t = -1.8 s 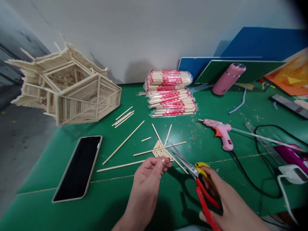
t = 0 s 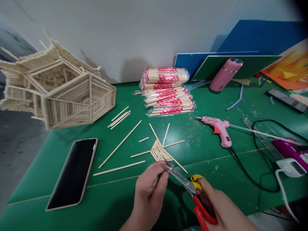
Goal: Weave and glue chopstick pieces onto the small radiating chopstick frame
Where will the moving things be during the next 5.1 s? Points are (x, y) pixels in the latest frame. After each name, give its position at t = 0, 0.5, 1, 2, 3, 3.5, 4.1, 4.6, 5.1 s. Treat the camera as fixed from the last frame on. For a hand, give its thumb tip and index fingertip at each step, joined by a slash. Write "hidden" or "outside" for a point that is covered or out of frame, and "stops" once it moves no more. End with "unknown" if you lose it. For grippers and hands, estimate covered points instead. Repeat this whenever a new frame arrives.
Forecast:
scissors with red and yellow handles: (194, 192) (193, 194) (194, 192) (194, 184) (192, 180) (191, 180) (190, 180) (192, 180) (192, 177)
left hand: (168, 173)/(175, 171) (168, 177)/(176, 176) (168, 178)/(176, 178) (170, 170)/(175, 172) (169, 162)/(171, 176) (170, 162)/(171, 175) (170, 163)/(172, 174) (171, 163)/(172, 174) (172, 161)/(174, 167)
right hand: (198, 214)/(189, 186) (197, 217)/(190, 189) (197, 214)/(191, 195) (202, 199)/(198, 186) (204, 191)/(198, 180) (204, 192)/(197, 180) (205, 192)/(198, 181) (204, 192)/(199, 183) (194, 188)/(197, 177)

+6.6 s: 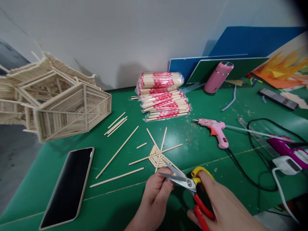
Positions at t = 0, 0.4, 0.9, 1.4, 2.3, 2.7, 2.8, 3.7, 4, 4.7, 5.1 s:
scissors with red and yellow handles: (195, 187) (194, 182) (190, 183) (193, 186) (202, 152) (197, 141) stops
tiny chopstick offcut: hidden hidden hidden hidden hidden hidden hidden (177, 144) (169, 126) stops
left hand: (172, 177)/(177, 179) (170, 171)/(175, 174) (171, 169)/(172, 169) (181, 171)/(180, 193) (168, 158)/(166, 175) (170, 157)/(173, 167) (169, 156)/(172, 165) (145, 162)/(149, 181) (159, 161)/(162, 180) (158, 160)/(159, 180) (148, 166)/(150, 156)
right hand: (194, 209)/(193, 183) (199, 198)/(195, 182) (196, 192)/(193, 178) (200, 194)/(195, 183) (203, 161)/(205, 150) (194, 167)/(191, 160) (184, 176)/(179, 171) (182, 146)/(180, 143) (167, 169)/(161, 166) (174, 163)/(172, 164) (177, 163)/(174, 164)

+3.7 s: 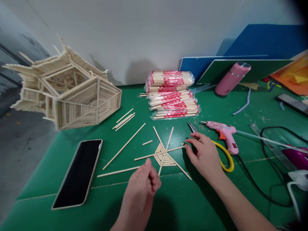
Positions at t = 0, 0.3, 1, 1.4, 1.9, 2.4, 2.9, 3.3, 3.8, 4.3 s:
short chopstick piece: hidden (165, 164) (171, 164) (169, 164) (171, 164) (171, 162) (173, 163) (174, 163) (175, 163) (172, 162)
tiny chopstick offcut: (183, 144) (176, 125) stops
left hand: (152, 159)/(155, 178) (166, 159)/(167, 178) (164, 159)/(165, 178) (154, 163)/(156, 154) (169, 171)/(174, 166) (173, 175)/(179, 173) (173, 170)/(178, 172) (173, 164)/(177, 164) (173, 164)/(177, 164) (172, 168)/(176, 165)
right hand: (189, 147)/(187, 143) (174, 168)/(168, 164) (181, 163)/(178, 164) (183, 164)/(180, 164) (179, 165)/(176, 165) (182, 173)/(179, 174) (191, 171)/(185, 169) (190, 171)/(183, 167) (189, 171)/(182, 167) (178, 162)/(174, 161)

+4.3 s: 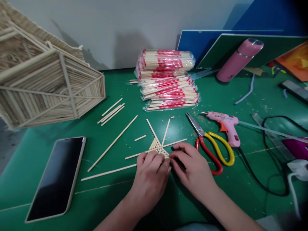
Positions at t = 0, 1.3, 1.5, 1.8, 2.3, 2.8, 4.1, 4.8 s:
pink hot glue gun: (227, 123) (227, 123) (227, 123) (227, 123) (227, 123) (227, 122) (215, 168) (213, 168)
short chopstick piece: (168, 160) (168, 162) (168, 162) (169, 161) (174, 185) (169, 163) stops
left hand: (168, 167)/(172, 162) (169, 169)/(171, 162) (169, 169)/(171, 163) (168, 169)/(172, 162) (171, 188)/(178, 195) (166, 173)/(173, 173) (165, 170)/(169, 171) (165, 171)/(169, 172)
right hand: (175, 160)/(170, 158) (176, 162)/(171, 160) (176, 162)/(171, 161) (178, 164)/(175, 164) (184, 188)/(179, 190) (228, 138)/(236, 130) (220, 190)/(212, 170) (217, 191)/(211, 176)

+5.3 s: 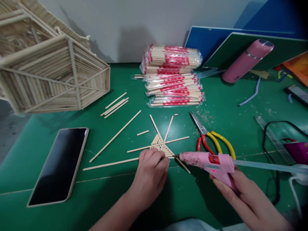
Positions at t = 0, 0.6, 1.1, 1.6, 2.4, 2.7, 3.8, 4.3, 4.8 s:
pink hot glue gun: (216, 166) (216, 165) (213, 161) (213, 161) (257, 127) (243, 110) (230, 122) stops
short chopstick piece: (170, 158) (171, 158) (171, 157) (171, 158) (168, 158) (169, 158) (175, 174) (170, 158) (168, 158)
left hand: (166, 166)/(171, 167) (166, 166)/(171, 166) (167, 166)/(171, 167) (166, 165)/(171, 166) (160, 161)/(165, 161) (161, 161)/(166, 162) (170, 179)/(179, 178) (166, 166)/(172, 160) (166, 166)/(171, 161)
right hand: (218, 187)/(211, 172) (218, 186)/(211, 169) (215, 180)/(208, 159) (216, 179)/(208, 158) (259, 142)/(257, 132) (241, 127)/(250, 118) (182, 179)/(176, 176) (178, 160)/(176, 162) (176, 160)/(174, 163)

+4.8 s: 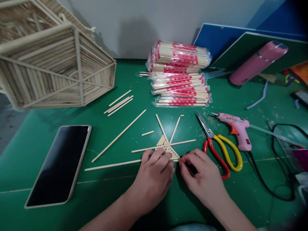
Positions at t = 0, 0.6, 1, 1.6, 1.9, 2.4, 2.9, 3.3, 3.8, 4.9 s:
short chopstick piece: (175, 160) (176, 160) (176, 160) (177, 159) (176, 159) (177, 160) (181, 166) (181, 166) (176, 161) (178, 161)
left hand: (172, 169)/(178, 164) (174, 171)/(181, 162) (179, 173)/(184, 161) (174, 170)/(181, 160) (173, 169)/(180, 161) (168, 169)/(178, 160) outside/(228, 218) (176, 183)/(177, 173) (177, 175)/(180, 164) (178, 174)/(180, 163)
right hand: (183, 163)/(181, 166) (188, 163)/(190, 159) (188, 162)/(188, 160) (185, 160)/(184, 159) (183, 159)/(183, 160) (204, 155)/(198, 148) (220, 184)/(212, 187) (203, 173)/(195, 163) (187, 168)/(179, 161) (188, 160)/(188, 162)

